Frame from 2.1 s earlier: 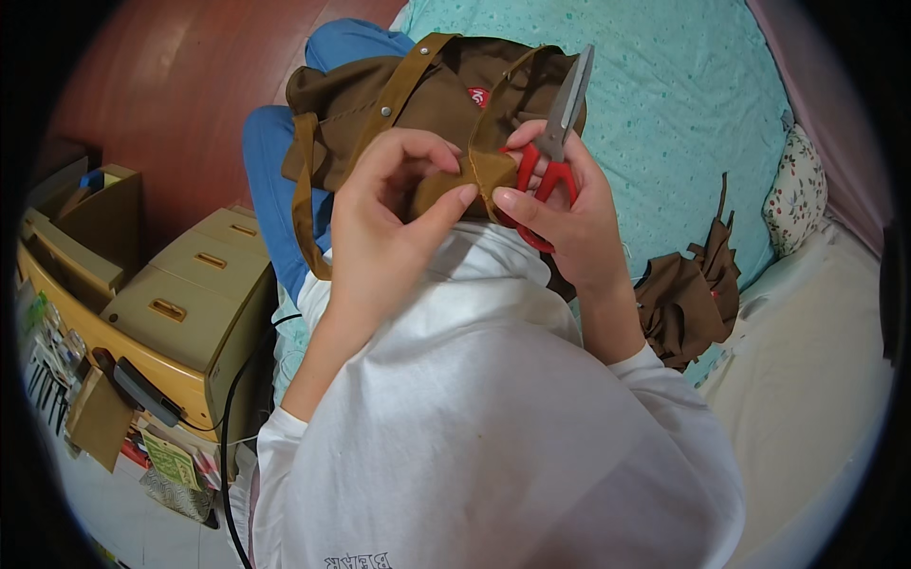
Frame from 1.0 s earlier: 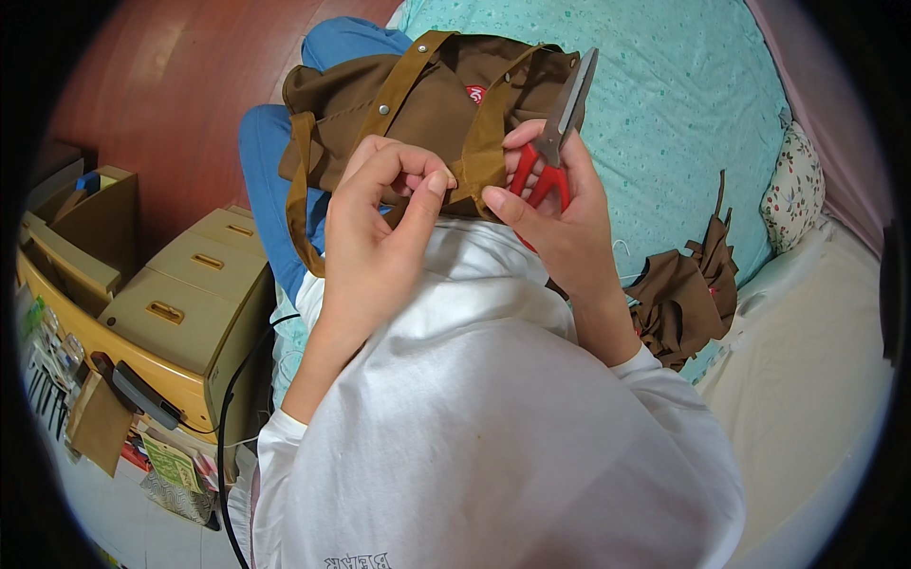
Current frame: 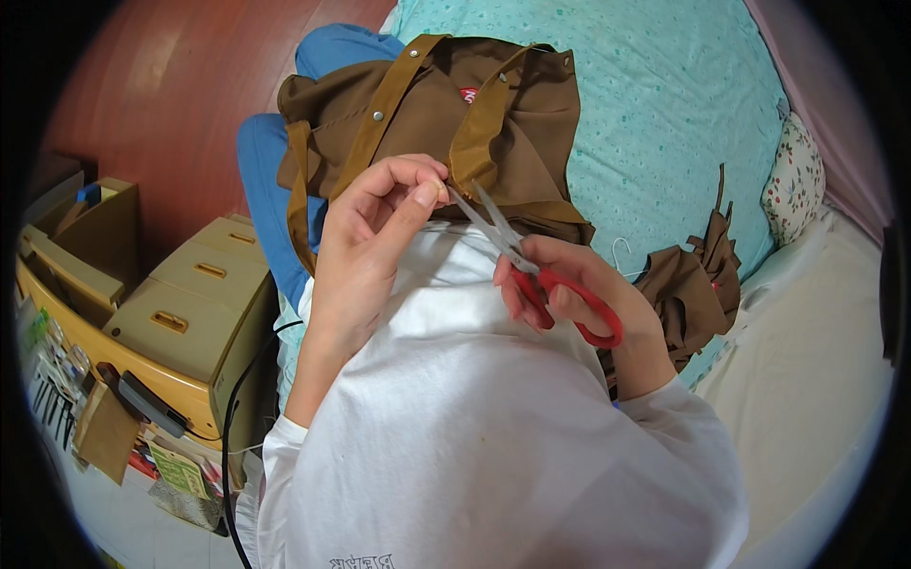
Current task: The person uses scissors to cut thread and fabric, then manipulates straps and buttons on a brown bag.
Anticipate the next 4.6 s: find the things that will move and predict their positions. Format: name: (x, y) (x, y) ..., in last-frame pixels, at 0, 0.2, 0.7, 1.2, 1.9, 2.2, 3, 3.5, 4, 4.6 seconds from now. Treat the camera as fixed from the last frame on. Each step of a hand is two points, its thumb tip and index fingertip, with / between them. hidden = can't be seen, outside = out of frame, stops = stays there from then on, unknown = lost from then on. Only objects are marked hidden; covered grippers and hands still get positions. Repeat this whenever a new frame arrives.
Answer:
red-handled scissors: (522, 263) (513, 251) (498, 227) (491, 224) (647, 138) (640, 119) (636, 141) stops
brown bag with straps: (434, 121) (435, 119) (431, 119) (431, 117) (445, 142) (445, 142) (465, 141) (474, 154) (446, 153) (449, 155)
left hand: (433, 186)/(442, 185) (436, 190)/(445, 189) (446, 193)/(449, 197) (446, 194)/(448, 205) (112, 233)/(121, 230) (182, 187)/(189, 173) (306, 171)/(309, 171) (315, 150)/(290, 169) (267, 138)/(277, 136) (312, 149)/(320, 114)
right hand: (550, 304)/(502, 279) (539, 271)/(485, 263) (492, 253)/(466, 243) (481, 254)/(462, 235) (628, 134)/(639, 135) (598, 135)/(614, 117) (647, 179)/(651, 165) (686, 171)/(684, 155) (467, 142)/(463, 114) (619, 103)/(590, 94)

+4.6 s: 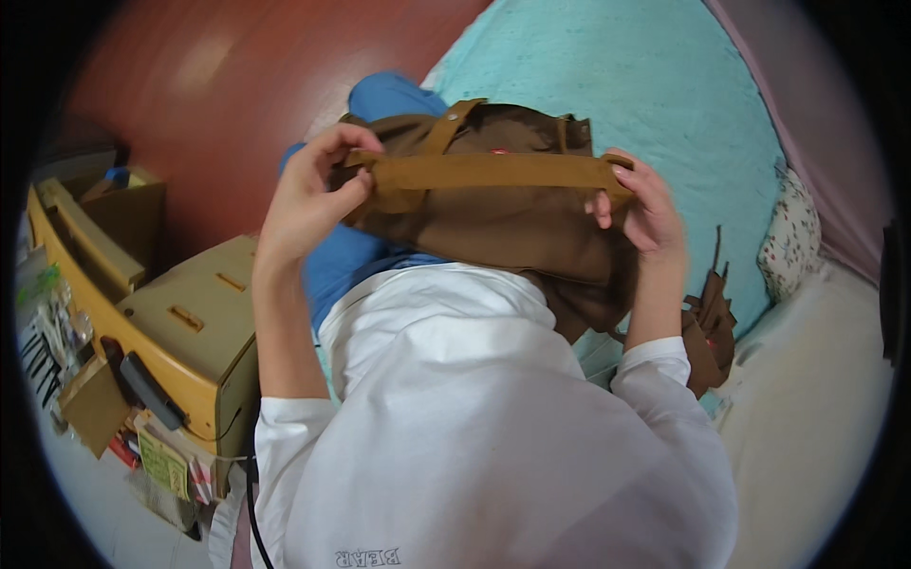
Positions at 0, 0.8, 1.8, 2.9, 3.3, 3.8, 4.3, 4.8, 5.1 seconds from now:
brown bag with straps: (477, 206) (476, 209) (471, 206) (458, 206) (476, 193) (476, 189) (507, 188) (539, 212) (541, 216)
left hand: (372, 182)/(382, 154) (361, 168)/(377, 170) (289, 259)/(279, 261) (319, 169)/(312, 171) (343, 157)/(329, 149) (313, 158)/(326, 155) (308, 151)/(305, 154) outside outside
right hand: (620, 168)/(597, 161) (638, 165)/(620, 170) (611, 269)/(613, 274) (622, 156)/(603, 156) (678, 13)/(666, 1) (673, 18)/(660, 8) outside unknown

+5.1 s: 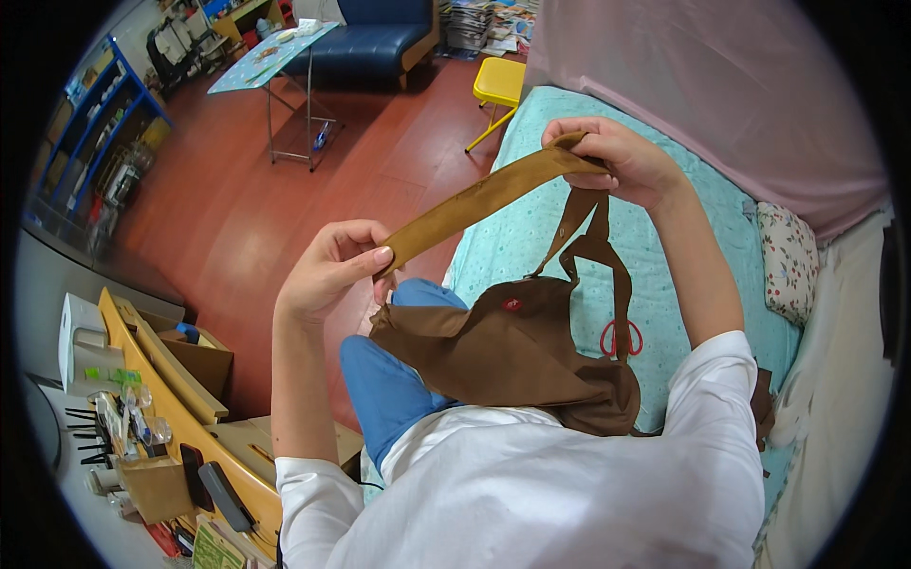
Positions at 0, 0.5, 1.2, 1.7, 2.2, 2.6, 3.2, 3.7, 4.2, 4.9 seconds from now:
brown bag with straps: (508, 349) (484, 337) (478, 318) (470, 323) (472, 324) (470, 326) (470, 327) (470, 327) (476, 327) (480, 328)
left hand: (389, 252)/(389, 262) (437, 256)/(444, 249) (452, 340)/(444, 332) (466, 360)/(460, 357) (471, 364)/(462, 364) (470, 363)/(462, 364) (470, 363)/(464, 362) (471, 360)/(466, 362) (470, 359)/(465, 363) (477, 354)/(477, 347)
right hand: (570, 153)/(548, 152) (536, 223)/(520, 222) (477, 349)/(477, 343) (485, 352)/(483, 349) (490, 353)/(491, 348) (487, 355)/(491, 349) (486, 354)/(492, 349) (490, 347)/(496, 343) (515, 338)/(518, 336) (615, 331)/(630, 319)

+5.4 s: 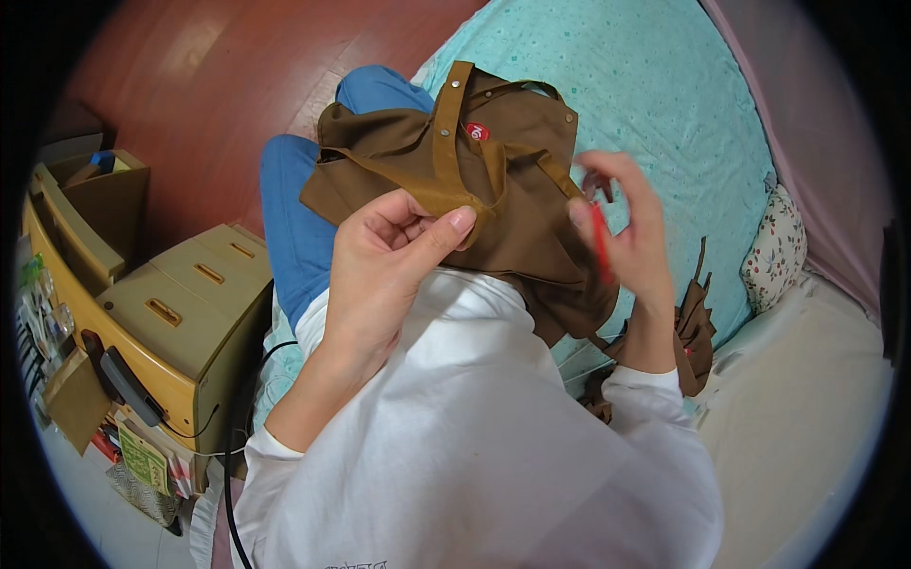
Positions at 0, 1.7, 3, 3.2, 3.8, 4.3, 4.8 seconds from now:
red-handled scissors: (596, 216) (516, 221) (523, 94) (535, 165) (539, 166) (509, 183) (476, 200)
brown bag with straps: (463, 178) (450, 168) (459, 177) (450, 172) (454, 169) (450, 165) (448, 160)
left hand: (467, 214)/(466, 205) (462, 235)/(461, 198) (452, 222)/(443, 198) (441, 215)/(437, 192) (438, 206)/(424, 239) (435, 207)/(400, 191) (437, 217)/(435, 207)
right hand: (572, 204)/(578, 164) (544, 239)/(519, 202) (513, 116)/(500, 99) (501, 177)/(496, 132) (497, 184)/(504, 134) (469, 226)/(474, 174) (465, 229)/(461, 177)

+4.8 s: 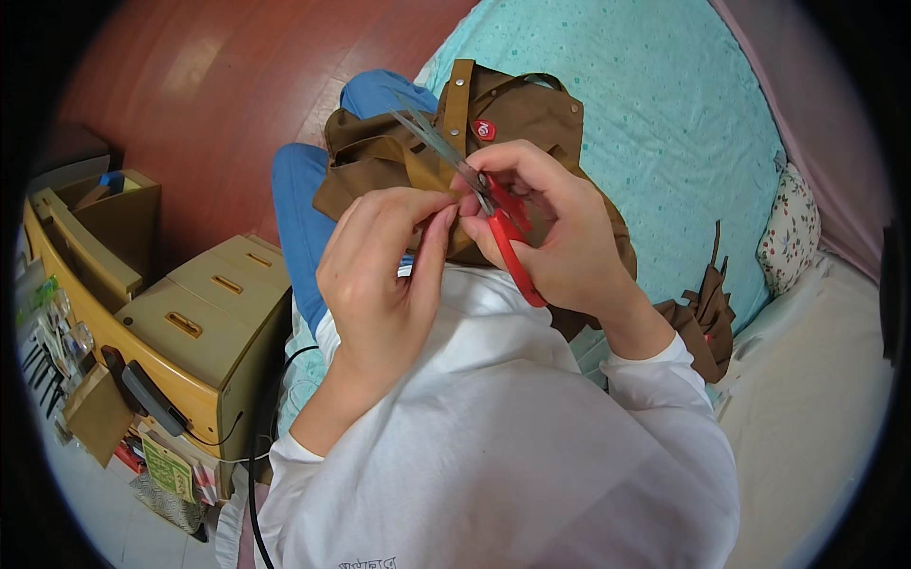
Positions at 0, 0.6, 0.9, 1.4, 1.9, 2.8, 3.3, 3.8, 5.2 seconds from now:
red-handled scissors: (483, 196) (480, 198) (470, 199) (495, 189) (496, 187) (485, 191) (473, 196) (480, 190) (491, 178)
left hand: (446, 215)/(443, 205) (440, 216)/(435, 210) (437, 216)/(435, 209) (411, 204)/(418, 212) (444, 226)/(435, 198) (407, 194)/(404, 195) (436, 218)/(423, 211) (390, 192)/(402, 208) (433, 216)/(423, 194)
right hand: (475, 225)/(467, 174) (473, 228)/(465, 174) (468, 225)/(460, 180) (472, 219)/(467, 169) (473, 218)/(468, 168) (459, 221)/(458, 176) (458, 222)/(455, 176) (460, 220)/(458, 174) (456, 211)/(461, 161)

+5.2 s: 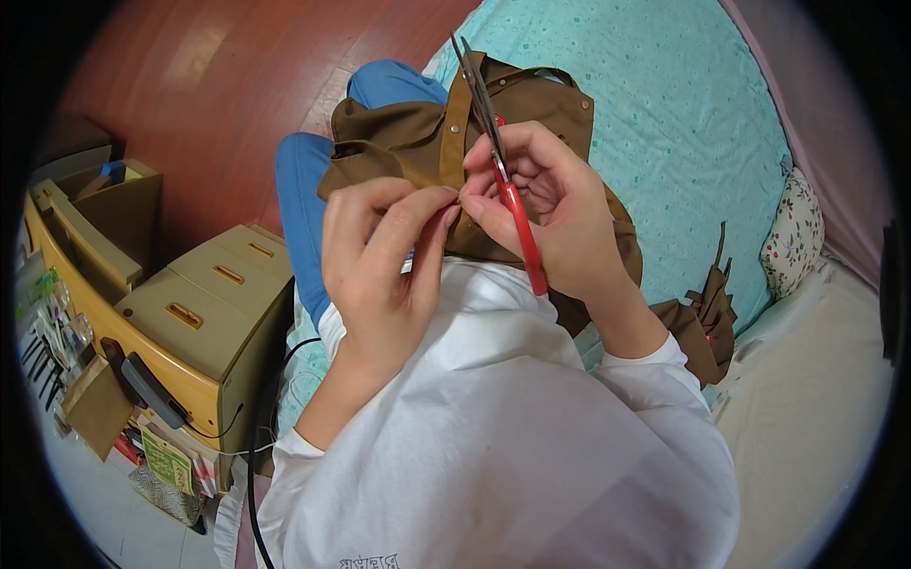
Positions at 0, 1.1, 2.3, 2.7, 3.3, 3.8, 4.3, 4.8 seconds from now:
red-handled scissors: (505, 174) (504, 160) (516, 178) (529, 155) (501, 189) (547, 222) (552, 218) (479, 171)
brown bag with straps: (453, 154) (451, 154) (451, 159) (456, 157) (444, 167) (439, 169) (445, 172) (432, 150)
left hand: (444, 211)/(436, 188) (447, 205)/(458, 182) (449, 205)/(456, 191) (441, 209)/(452, 190) (388, 189)/(362, 130) (374, 181)/(343, 130) (378, 187)/(369, 152) (419, 201)/(418, 184)
right hand: (469, 207)/(474, 155) (477, 194)/(474, 166) (482, 204)/(484, 155) (492, 197)/(491, 154) (481, 223)/(476, 189) (531, 252)/(527, 224) (526, 234)/(523, 204) (439, 212)/(450, 161)

